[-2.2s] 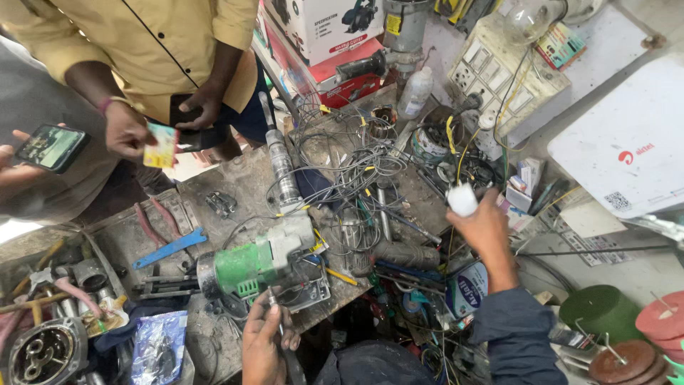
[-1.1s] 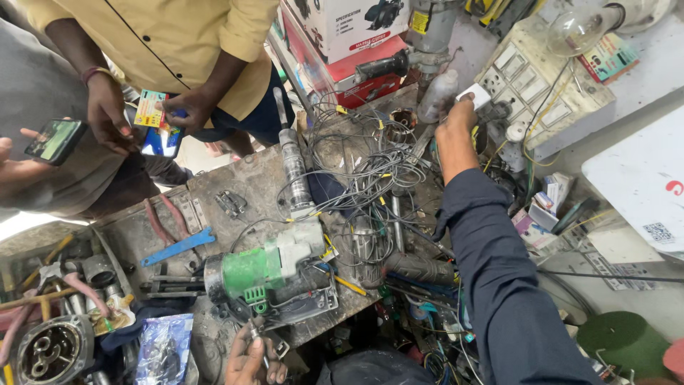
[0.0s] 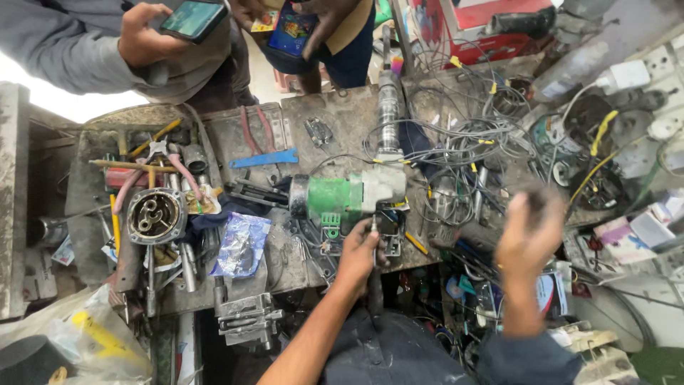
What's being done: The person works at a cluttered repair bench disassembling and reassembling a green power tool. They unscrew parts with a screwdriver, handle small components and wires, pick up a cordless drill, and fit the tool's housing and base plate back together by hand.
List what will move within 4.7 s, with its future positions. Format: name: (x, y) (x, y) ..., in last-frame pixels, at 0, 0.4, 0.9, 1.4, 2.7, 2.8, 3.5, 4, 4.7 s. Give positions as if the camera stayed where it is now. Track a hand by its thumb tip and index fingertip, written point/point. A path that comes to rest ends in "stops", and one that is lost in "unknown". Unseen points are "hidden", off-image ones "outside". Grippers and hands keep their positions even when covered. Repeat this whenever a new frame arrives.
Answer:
black-handled socket screwdriver: (375, 262) (385, 261) (383, 250) (386, 256) (381, 249) (381, 250) (389, 246) (384, 245) (391, 246)
left hand: (377, 232)/(381, 220) (388, 222)/(386, 211) (386, 216)/(384, 205) (385, 220)/(380, 210) (385, 215)/(387, 213) (383, 216)/(385, 213) (384, 210)/(393, 221) (383, 208)/(392, 212) (392, 213)/(392, 212)
right hand: (520, 196)/(524, 189) (386, 270)/(382, 264) (390, 255)/(377, 266) (392, 254)/(384, 260) (389, 244)/(383, 257) (392, 242)/(383, 256) (386, 255)/(397, 254) (393, 248)/(378, 254) (391, 249)/(397, 252)

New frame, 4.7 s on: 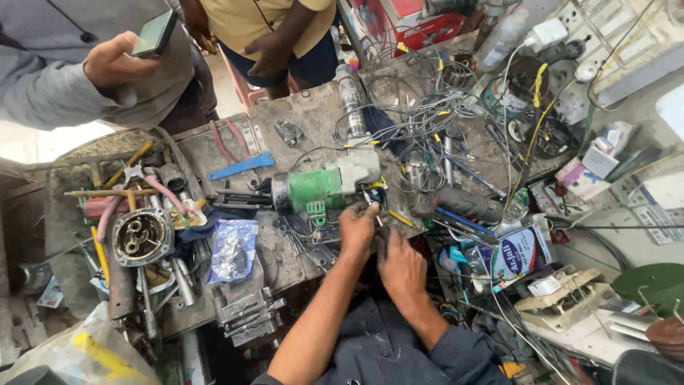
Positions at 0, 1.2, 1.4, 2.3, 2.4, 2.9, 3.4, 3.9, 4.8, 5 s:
left hand: (376, 200)/(377, 199) (372, 198)/(377, 201) (373, 199)/(378, 201) (386, 265)/(368, 254) (384, 262)/(368, 253) (387, 264)/(380, 258) (385, 263)/(370, 263) (369, 267)/(378, 261) (369, 257)/(377, 258) (364, 262)/(388, 257)
right hand: (382, 235)/(389, 237) (376, 242)/(379, 238) (385, 235)/(368, 241) (371, 242)/(381, 242) (374, 235)/(372, 245) (366, 241)/(363, 249) (370, 245)/(368, 240) (391, 228)/(398, 207) (388, 223)/(392, 202) (388, 223)/(391, 201)

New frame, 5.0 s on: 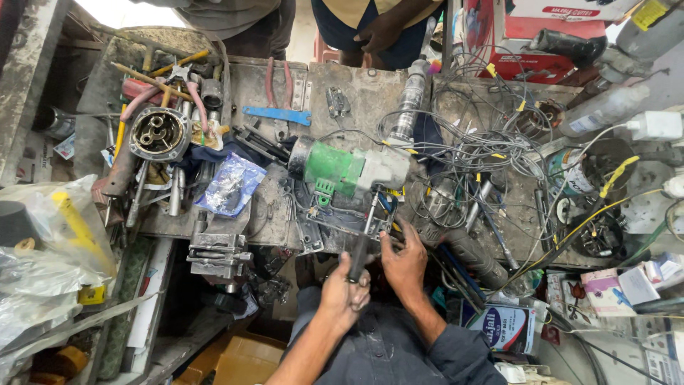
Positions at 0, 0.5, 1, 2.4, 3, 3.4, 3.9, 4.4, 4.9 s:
left hand: (344, 255)/(367, 261) (352, 252)/(361, 262) (350, 247)/(358, 258) (347, 243)/(363, 256) (349, 241)/(361, 254) (347, 240)/(363, 256) (356, 243)/(371, 257) stops
right hand: (384, 232)/(397, 214) (389, 216)/(401, 218) (392, 212)/(401, 215) (393, 216)/(400, 210) (379, 189)/(387, 197) (382, 190)/(388, 195) (387, 186)/(393, 191) (391, 191)/(392, 196) (393, 192)/(393, 197)

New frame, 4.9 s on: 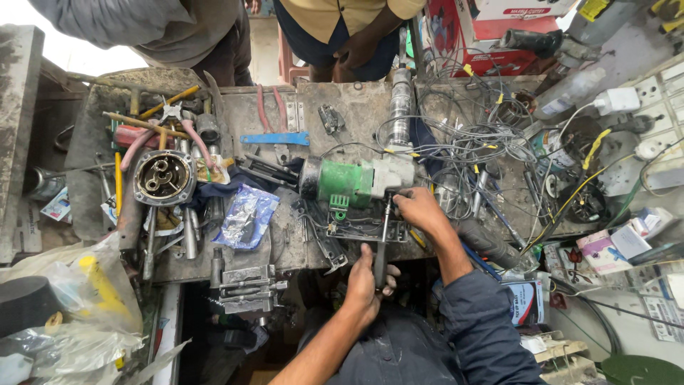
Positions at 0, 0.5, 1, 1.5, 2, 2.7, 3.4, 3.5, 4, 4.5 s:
black-handled socket screwdriver: (382, 245) (381, 246) (382, 244) (384, 243) (390, 273) (381, 259) (365, 257) (365, 255) (365, 256) (372, 258)
left hand: (368, 249)/(385, 260) (368, 249)/(386, 262) (368, 247)/(386, 257) (372, 246)/(388, 259) (396, 290)/(398, 271) (390, 260)/(381, 256) (376, 258)/(370, 247) (375, 257)/(367, 247) (375, 258)/(367, 253) (384, 259)/(372, 257)
right hand: (392, 195)/(392, 199) (389, 194)/(393, 198) (389, 192)/(393, 198) (391, 191)/(394, 198) (391, 195)/(399, 195) (388, 198)/(398, 203) (376, 194)/(385, 205) (373, 196)/(382, 203) (373, 197)/(385, 201) (379, 203)/(388, 204)

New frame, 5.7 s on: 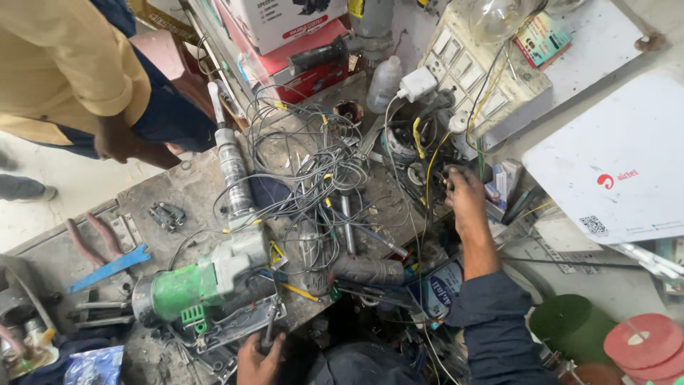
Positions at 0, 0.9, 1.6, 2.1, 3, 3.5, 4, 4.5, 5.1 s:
black-handled socket screwdriver: (267, 336) (258, 346) (251, 348) (249, 348) (249, 349) (247, 350) (246, 349) (252, 350) (255, 357)
left hand: (284, 332)/(278, 329) (277, 328)/(265, 316) (271, 336)/(258, 322) (271, 337)/(256, 323) (271, 330)/(262, 318) (268, 334)/(253, 319) (270, 335)/(259, 321) (273, 332)/(256, 320) (272, 342)/(257, 330)
right hand: (452, 169)/(448, 168) (436, 204)/(438, 199) (439, 204)/(444, 201) (435, 200)/(439, 197) (454, 201)/(455, 194) (428, 197)/(435, 194) (435, 193)/(444, 194) (438, 190)/(442, 186) (431, 181)/(442, 183)

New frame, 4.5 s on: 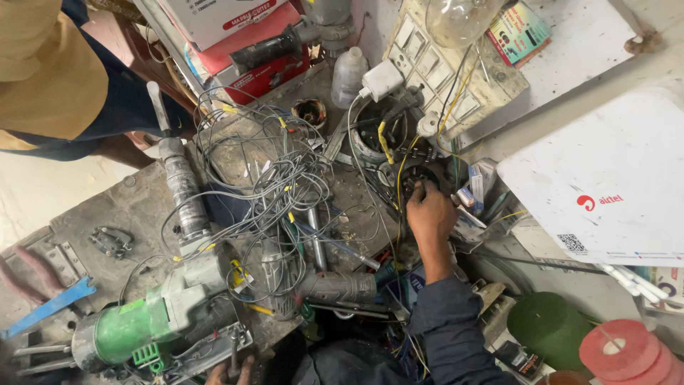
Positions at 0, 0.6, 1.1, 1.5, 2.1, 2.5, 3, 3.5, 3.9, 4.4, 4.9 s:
black-handled socket screwdriver: (234, 360) (238, 367) (240, 361) (254, 351) (294, 315) (294, 314) (286, 312) stops
small dark metal part: hidden hidden hidden (391, 216) (322, 293) (316, 308) (310, 307) (309, 312) (315, 317) (307, 316) (307, 316)
left hand: (255, 340)/(237, 329) (255, 350)/(239, 338) (259, 351)/(248, 339) (269, 346)/(265, 350) (306, 319)/(299, 311) (312, 309)/(315, 308) (304, 310)/(308, 312) (301, 311)/(307, 310) (301, 312)/(306, 310) (302, 314)/(306, 311) (302, 318)/(304, 311)
right hand: (418, 184)/(422, 180) (411, 175)/(423, 176) (420, 188)/(418, 183) (400, 220)/(393, 211) (326, 298)/(323, 287) (324, 313)/(321, 305) (316, 310)/(316, 300) (348, 313)/(344, 294) (325, 317)/(323, 308) (309, 326)/(314, 316) (305, 322)/(310, 310)

